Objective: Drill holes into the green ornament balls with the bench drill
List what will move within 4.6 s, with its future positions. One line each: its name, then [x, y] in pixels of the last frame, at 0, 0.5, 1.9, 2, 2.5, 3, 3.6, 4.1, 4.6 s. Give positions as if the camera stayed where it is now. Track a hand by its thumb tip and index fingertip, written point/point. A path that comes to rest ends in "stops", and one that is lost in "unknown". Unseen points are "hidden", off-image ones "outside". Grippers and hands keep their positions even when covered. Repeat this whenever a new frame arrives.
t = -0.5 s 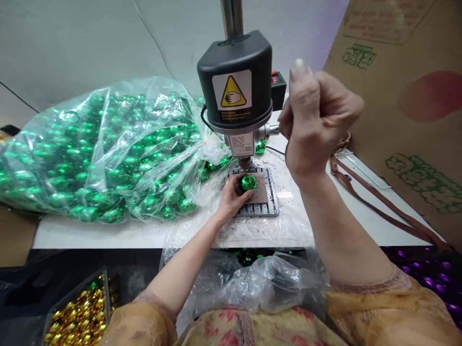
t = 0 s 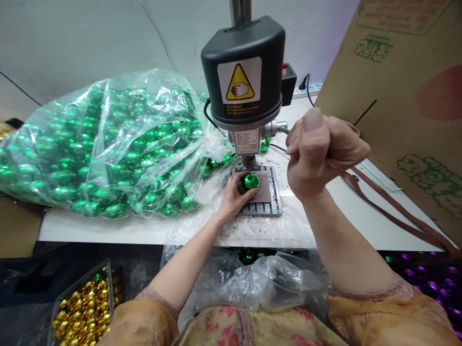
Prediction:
shiny green ornament ball: [252, 182] [251, 182] [246, 260] hidden hidden hidden hidden hidden hidden
shiny green ornament ball: [227, 160] [227, 160] [227, 160] [227, 160] [230, 158] [245, 184] [248, 183] [254, 181] [252, 181]
metal drill feed lever: [287, 132] [286, 134] [290, 125] [290, 123] [291, 122] [293, 122] [296, 121] [297, 121] [292, 124]
left hand: [257, 189]/[250, 173] [257, 189]/[250, 173] [251, 243]/[248, 238] [232, 196]/[239, 192] [232, 165]/[229, 152] [242, 190]/[244, 174] [248, 188]/[248, 175] [256, 187]/[250, 172] [257, 187]/[249, 172]
right hand: [309, 114]/[299, 155] [303, 133]/[302, 167] [314, 39]/[296, 112] [313, 41]/[297, 113] [318, 43]/[296, 116] [325, 42]/[299, 118] [318, 46]/[300, 121] [319, 44]/[301, 120] [317, 71]/[300, 136]

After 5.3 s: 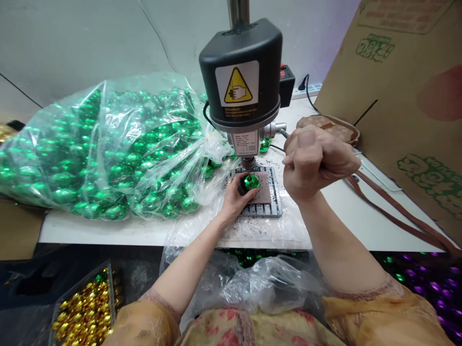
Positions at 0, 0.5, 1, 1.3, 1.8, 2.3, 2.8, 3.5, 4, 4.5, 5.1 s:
shiny green ornament ball: [251, 183] [251, 183] [250, 183] [256, 241] hidden hidden hidden hidden hidden hidden hidden
shiny green ornament ball: hidden hidden hidden hidden hidden hidden [217, 165] [245, 179] [251, 182] stops
metal drill feed lever: [286, 135] [286, 137] [288, 129] [289, 127] [290, 127] [289, 125] [291, 127] [292, 126] [294, 126] [293, 128] [288, 135]
left hand: [257, 187]/[249, 174] [257, 188]/[249, 175] [256, 187]/[247, 175] [263, 244]/[256, 226] [230, 226]/[238, 229] [218, 160]/[219, 145] [222, 163]/[218, 157] [250, 186]/[242, 168] [258, 190]/[251, 172] stops
right hand: [303, 131]/[302, 168] [293, 145]/[295, 173] [310, 87]/[294, 143] [330, 50]/[301, 122] [317, 57]/[295, 125] [317, 61]/[298, 125] [329, 57]/[298, 128] [315, 69]/[298, 132] [319, 70]/[298, 135] [316, 104]/[294, 152] [302, 130]/[298, 169]

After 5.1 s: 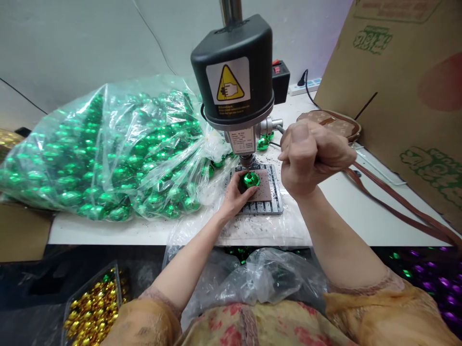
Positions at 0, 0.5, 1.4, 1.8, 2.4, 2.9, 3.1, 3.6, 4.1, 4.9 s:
shiny green ornament ball: [251, 180] [252, 180] [242, 258] hidden hidden hidden hidden hidden hidden hidden
shiny green ornament ball: hidden hidden hidden hidden [237, 186] [247, 181] [250, 180] stops
metal drill feed lever: [282, 131] [282, 134] [282, 126] [281, 123] [286, 120] [288, 117] [289, 118] [284, 123] [281, 131] [280, 134]
left hand: [257, 186]/[249, 172] [257, 186]/[249, 171] [254, 271]/[250, 254] [224, 160]/[224, 155] [240, 194]/[235, 174] [252, 188]/[248, 170] [256, 187]/[247, 171] stops
right hand: [294, 125]/[293, 165] [290, 141]/[291, 172] [301, 54]/[292, 116] [296, 52]/[289, 118] [304, 47]/[291, 118] [305, 47]/[291, 120] [308, 51]/[291, 119] [302, 96]/[291, 149] [296, 122]/[295, 163] [292, 130]/[292, 167]

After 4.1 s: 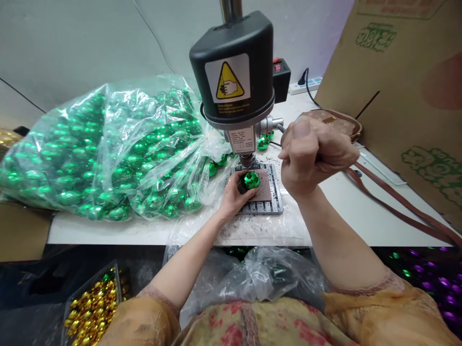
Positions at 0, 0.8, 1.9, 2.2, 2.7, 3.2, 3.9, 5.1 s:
shiny green ornament ball: hidden hidden hidden [231, 176] [244, 174] [250, 179] stops
metal drill feed lever: [282, 130] [282, 132] [283, 121] [283, 121] [286, 119] [285, 120] [284, 125] [282, 131]
left hand: [257, 188]/[248, 171] [257, 188]/[249, 172] [223, 165]/[214, 165] [228, 175]/[227, 164] [246, 175]/[241, 163] [256, 187]/[248, 170] stops
right hand: [298, 120]/[296, 162] [294, 129]/[294, 166] [304, 54]/[295, 122] [310, 52]/[296, 123] [335, 43]/[297, 128] [314, 51]/[299, 125] [304, 102]/[294, 150] [293, 134]/[292, 169]

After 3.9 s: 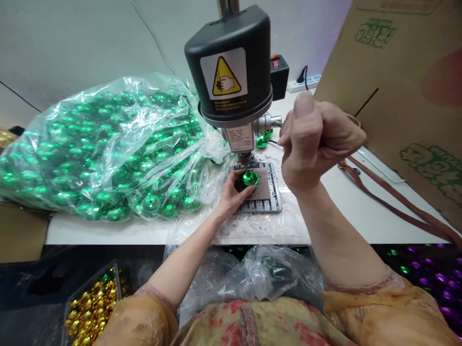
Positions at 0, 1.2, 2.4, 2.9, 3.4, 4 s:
shiny green ornament ball: [250, 179] [251, 177] [248, 233] hidden hidden hidden
metal drill feed lever: [282, 123] [281, 130] [282, 111] [280, 111] [281, 110] [283, 109]
left hand: [256, 186]/[247, 172] [256, 186]/[246, 172] [251, 239]/[252, 220] [223, 188]/[230, 185] [221, 165]/[227, 155] [244, 184]/[238, 170]
right hand: [302, 99]/[292, 149] [291, 133]/[290, 168] outside/[286, 66] outside/[287, 68] outside/[284, 68] outside/[288, 66]

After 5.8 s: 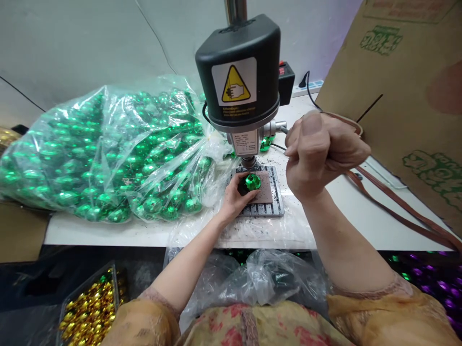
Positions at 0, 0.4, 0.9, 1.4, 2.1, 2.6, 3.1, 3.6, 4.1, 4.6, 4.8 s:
shiny green ornament ball: [253, 183] [253, 183] [252, 183] [252, 183] [226, 261] hidden hidden hidden hidden hidden hidden
shiny green ornament ball: hidden hidden hidden hidden hidden hidden [239, 177] [249, 181] stops
left hand: [259, 190]/[250, 173] [258, 190]/[250, 174] [258, 189]/[250, 175] [258, 189]/[250, 174] [230, 221]/[238, 212] [217, 170]/[217, 169] [241, 180]/[236, 169] [254, 187]/[246, 171] [257, 190]/[249, 173] stops
right hand: [308, 118]/[307, 162] [303, 130]/[306, 167] [297, 141]/[301, 172] unknown

